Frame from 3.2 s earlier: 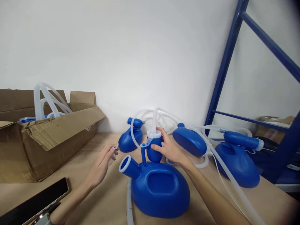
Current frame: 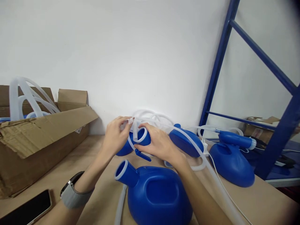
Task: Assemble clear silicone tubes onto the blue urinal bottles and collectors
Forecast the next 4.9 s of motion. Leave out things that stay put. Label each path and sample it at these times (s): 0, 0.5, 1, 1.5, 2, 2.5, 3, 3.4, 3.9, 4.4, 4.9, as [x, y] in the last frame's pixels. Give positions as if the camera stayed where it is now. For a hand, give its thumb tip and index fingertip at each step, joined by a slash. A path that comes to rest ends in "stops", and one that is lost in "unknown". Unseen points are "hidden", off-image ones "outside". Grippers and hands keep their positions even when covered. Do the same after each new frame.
blue urine collector cup with handle: [143, 141] [142, 145] [147, 146] [147, 148] [150, 148] [155, 143] [156, 140] [154, 140] [152, 139] [155, 136] [159, 133]
clear silicone tube with cap: [193, 142] [197, 143] [198, 144] [201, 143] [206, 140] [206, 141] [203, 144] stops
left hand: [131, 119]/[133, 119] [131, 115]/[136, 113] [143, 125]/[143, 123] [144, 131]/[140, 132] [143, 132]/[146, 128] [145, 139]/[143, 136] [146, 138]/[145, 141] [147, 134]/[145, 137] [148, 137]/[143, 137] unknown
right hand: [137, 145]/[139, 128] [130, 148]/[134, 128] [132, 143]/[141, 117] [134, 139]/[138, 124] [140, 133]/[141, 124] [145, 129]/[148, 118] [149, 129]/[150, 117] [148, 130]/[149, 118] [141, 136]/[150, 117] [147, 131]/[155, 114] [150, 127]/[162, 109]

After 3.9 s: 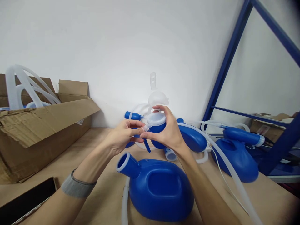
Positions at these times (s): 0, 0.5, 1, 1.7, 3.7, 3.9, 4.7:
blue urine collector cup with handle: [158, 131] [161, 128] [167, 124] [153, 122] [110, 159] [98, 165] [98, 165]
clear silicone tube with cap: [209, 139] [209, 138] [210, 139] [207, 139] [202, 130] [200, 130] [185, 137]
right hand: [144, 129]/[154, 109] [150, 124]/[159, 106] [154, 119]/[168, 101] [152, 122]/[165, 103] [135, 143]/[133, 137] [132, 149]/[129, 141] [137, 137]/[129, 136]

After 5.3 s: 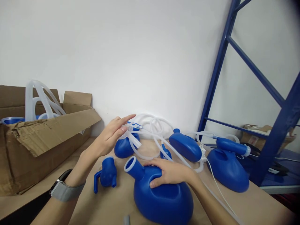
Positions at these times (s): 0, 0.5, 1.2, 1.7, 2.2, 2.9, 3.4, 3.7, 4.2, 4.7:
clear silicone tube with cap: [169, 145] [157, 138] [162, 138] [156, 140] [157, 140] [159, 142] [160, 141] [161, 142] [163, 143] [166, 144]
large blue urinal bottle: [163, 194] [165, 180] [167, 182] [167, 183] [163, 188] stops
left hand: [125, 125]/[133, 116] [143, 147]/[145, 141] [148, 144]/[143, 154] [147, 145]/[147, 142] [145, 152]/[135, 150] [149, 154]/[138, 154] [147, 153]/[135, 155] [144, 158]/[136, 157] [144, 156]/[133, 160] [152, 154]/[152, 153]
right hand: [150, 189]/[143, 164] [152, 171]/[150, 154] [155, 178]/[148, 156] [154, 176]/[148, 146] [142, 166]/[142, 151] [143, 171]/[140, 145] [144, 165]/[140, 147] [144, 166]/[140, 144] [143, 167]/[140, 148] [143, 171]/[136, 149]

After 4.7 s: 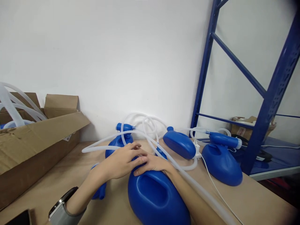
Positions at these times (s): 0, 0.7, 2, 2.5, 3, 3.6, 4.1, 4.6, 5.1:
blue urine collector cup with handle: [99, 187] [99, 187] [97, 184] [96, 183] [93, 200] [105, 132] [111, 134] [115, 137] [119, 140]
clear silicone tube with cap: [157, 144] [154, 144] [152, 145] [152, 145] [155, 145] [198, 178] [198, 178] [202, 184] [204, 194]
metal wire hose clamp: hidden hidden hidden hidden [120, 213] [166, 163] [163, 156] hidden hidden
left hand: [144, 157]/[144, 156] [138, 161]/[143, 161] [106, 175]/[104, 163] [108, 176]/[100, 167] [106, 186]/[108, 176] [100, 122]/[96, 116] [110, 123]/[104, 121] [113, 127]/[108, 123] [116, 129]/[107, 126]
right hand: [134, 177]/[127, 152] [138, 168]/[131, 158] [137, 165]/[133, 147] outside outside [167, 164]/[144, 145] [162, 161]/[143, 137] [150, 148]/[144, 155] [149, 145]/[154, 159]

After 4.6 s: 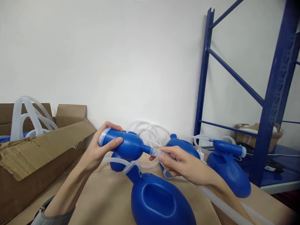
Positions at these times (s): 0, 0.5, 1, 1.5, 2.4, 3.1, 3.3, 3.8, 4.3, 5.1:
blue urine collector cup with handle: [126, 144] [129, 147] [131, 148] [101, 130] [108, 132] [115, 136] [116, 136] [120, 138] [122, 139] [126, 145]
clear silicone tube with cap: [206, 191] [208, 201] [206, 199] [203, 147] [200, 158] [200, 158] [200, 162] [202, 160] [203, 159] [203, 168]
metal wire hose clamp: hidden hidden hidden [149, 128] [156, 137] [162, 140] [162, 141] [167, 143] [168, 143] [160, 146]
left hand: [124, 136]/[118, 131] [126, 137]/[117, 134] [133, 140]/[122, 136] [91, 116]/[89, 121] [101, 118]/[96, 122] [109, 121]/[104, 123] [110, 122]/[105, 124] [114, 123]/[109, 126] [116, 124]/[112, 128] [124, 129]/[122, 134]
right hand: [156, 154]/[150, 161] [156, 152]/[160, 165] [153, 150]/[155, 162] [157, 148]/[140, 147] [153, 140]/[150, 142] [160, 143]/[154, 129] [160, 143]/[152, 134] [160, 143]/[154, 134] [161, 143]/[154, 145] [158, 147]/[157, 155]

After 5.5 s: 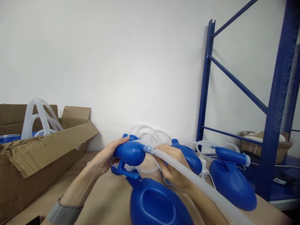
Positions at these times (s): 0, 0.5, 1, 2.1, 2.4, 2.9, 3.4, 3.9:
blue urine collector cup with handle: [129, 153] [128, 152] [125, 147] [137, 132] [139, 133] [135, 136] [130, 135] [131, 136]
clear silicone tube with cap: [199, 182] [198, 176] [195, 177] [196, 178] [195, 180] [189, 185] [187, 185] [181, 187]
metal wire hose clamp: [154, 152] [151, 150] [151, 151] [160, 143] [163, 145] [157, 151] [154, 153] [151, 151]
left hand: [129, 136]/[130, 141] [128, 133]/[126, 139] [121, 130]/[117, 135] [156, 155]/[160, 158] [154, 153]/[167, 156] [155, 152]/[166, 156] [153, 156]/[164, 158] [150, 152]/[151, 167]
right hand: [154, 154]/[149, 160] [150, 152]/[147, 160] [148, 157]/[143, 159] [159, 148]/[157, 138] [162, 148]/[160, 139] [157, 154]/[153, 145] [156, 157]/[151, 145] [160, 163]/[152, 145]

